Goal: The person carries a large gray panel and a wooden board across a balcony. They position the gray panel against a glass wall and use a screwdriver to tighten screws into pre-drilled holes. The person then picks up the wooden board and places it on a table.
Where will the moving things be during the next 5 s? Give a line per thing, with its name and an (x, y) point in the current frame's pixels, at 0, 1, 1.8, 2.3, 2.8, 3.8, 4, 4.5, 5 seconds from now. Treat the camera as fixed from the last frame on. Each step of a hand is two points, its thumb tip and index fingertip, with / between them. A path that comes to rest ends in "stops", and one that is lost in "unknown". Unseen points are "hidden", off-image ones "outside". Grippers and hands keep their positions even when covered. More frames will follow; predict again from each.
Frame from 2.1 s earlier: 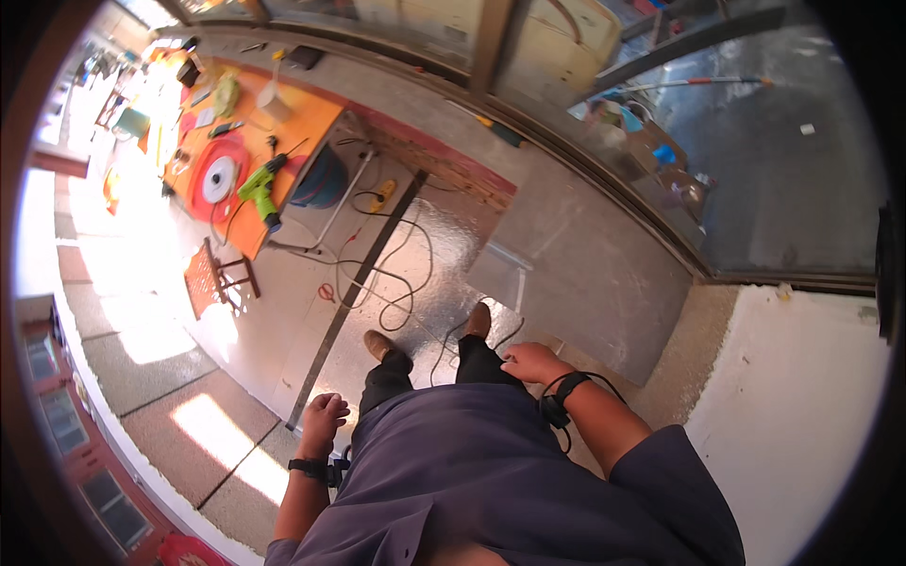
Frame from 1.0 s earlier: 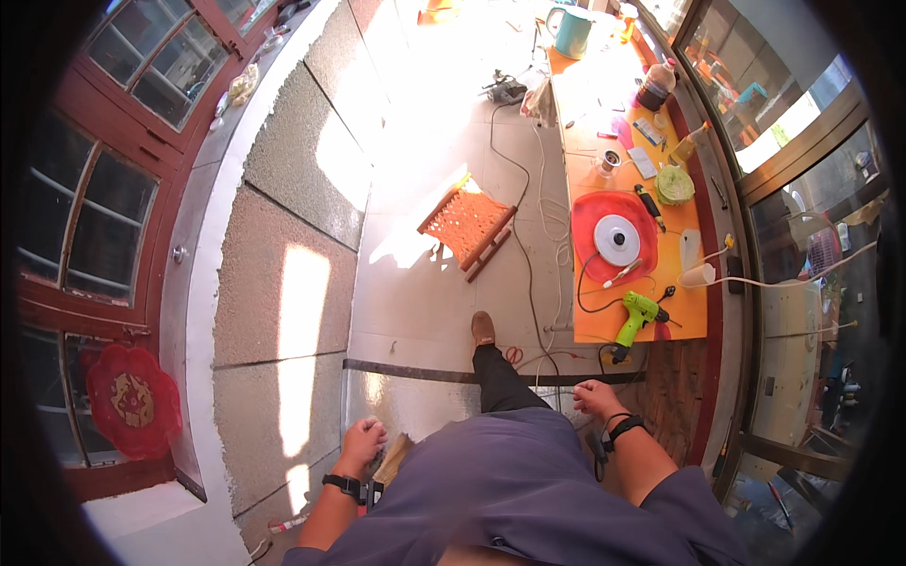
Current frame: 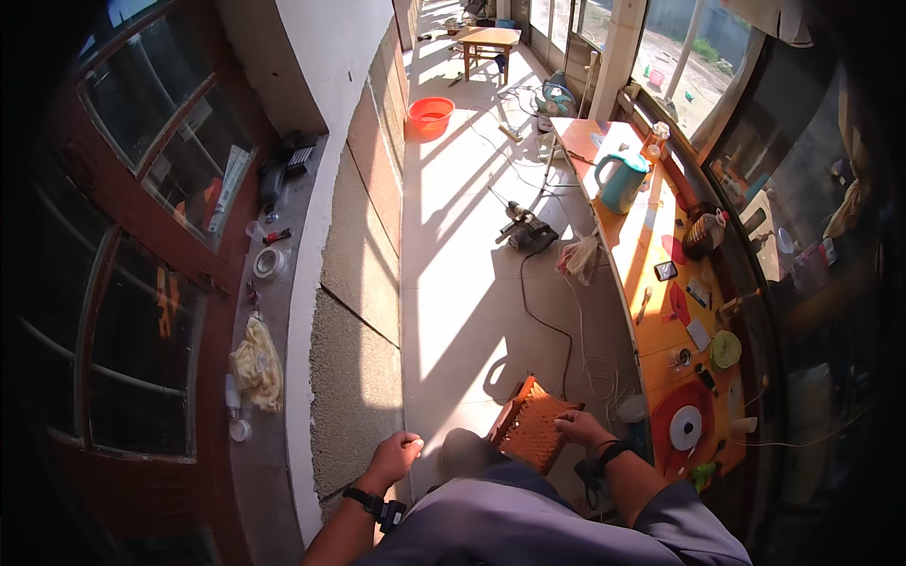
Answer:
square light wooden table: (487, 37) (487, 37) (487, 37) (487, 37) (487, 37) (492, 37) (492, 36) (494, 33) (509, 23)
left hand: (421, 445)/(418, 444) (416, 182)/(413, 192) (423, 86)/(422, 92) (433, 54)/(432, 60) (443, 37)/(442, 42) (456, 40)/(457, 45) (457, 39)/(458, 44) (459, 34)/(460, 39) (477, 16)/(478, 21)
right hand: (558, 422)/(557, 425) (533, 176)/(534, 182) (523, 90)/(524, 95) (517, 60)/(517, 64) (529, 50)/(530, 54) (523, 47)/(523, 51) (522, 46)/(523, 50) (522, 43)/(523, 47) (519, 32)/(520, 42)

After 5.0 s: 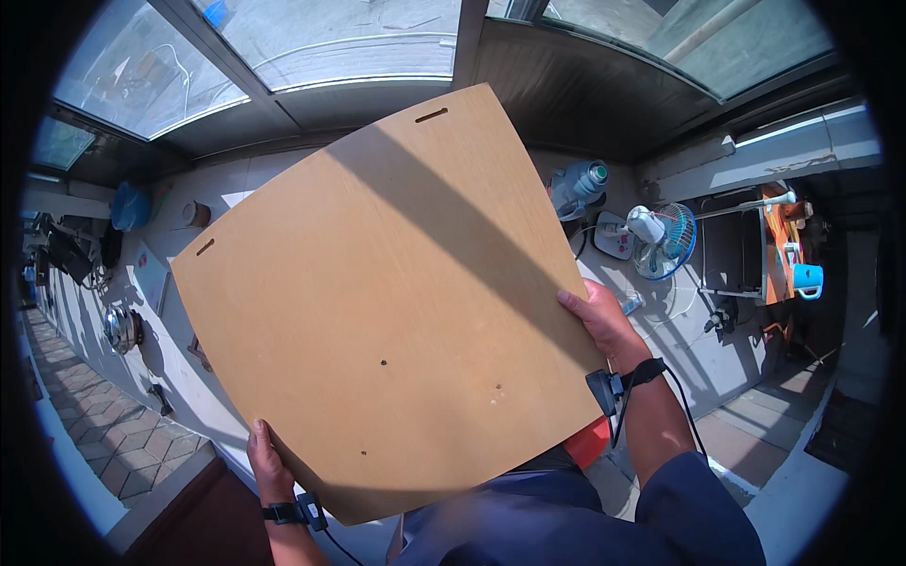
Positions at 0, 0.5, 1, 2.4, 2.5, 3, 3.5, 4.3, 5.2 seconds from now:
square light wooden table: (389, 306) (548, 348) (655, 428) (765, 437) (769, 436) (789, 423) (806, 408) (819, 390) (829, 378)
left hand: (254, 421)/(271, 408) (305, 353)/(316, 354) (553, 327)/(533, 328) (780, 341)/(766, 339) (785, 344)/(772, 341) (803, 342)/(795, 341) (814, 340)/(807, 339) (823, 334)/(817, 333) (833, 332)/(828, 331)
right hand: (558, 290)/(555, 285) (630, 405)/(623, 395) (637, 505)/(633, 498) (694, 513)/(691, 508) (701, 510)/(698, 505) (732, 491)/(727, 487) (762, 471)/(756, 468) (786, 445)/(780, 446) (801, 429)/(798, 426)

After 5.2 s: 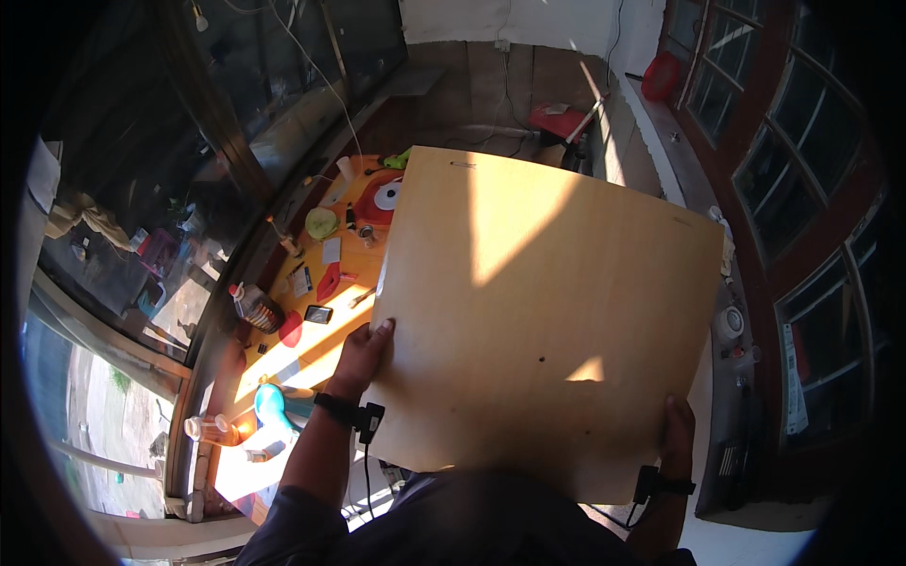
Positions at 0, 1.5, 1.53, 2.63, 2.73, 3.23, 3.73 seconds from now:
square light wooden table: (546, 317) (556, 167) (556, 166) (529, 130) (530, 125) (524, 124) (514, 107)
left hand: (387, 322)/(395, 330) (456, 169)/(454, 184) (457, 167)/(454, 182) (457, 138)/(456, 152) (462, 133)/(460, 146) (459, 136)/(457, 150) (463, 115)/(463, 126)
right hand: (670, 399)/(664, 389) (663, 220)/(655, 224) (662, 218)/(654, 222) (616, 150)/(613, 158) (614, 144)/(612, 152) (604, 134)/(600, 144) (591, 115)/(594, 124)

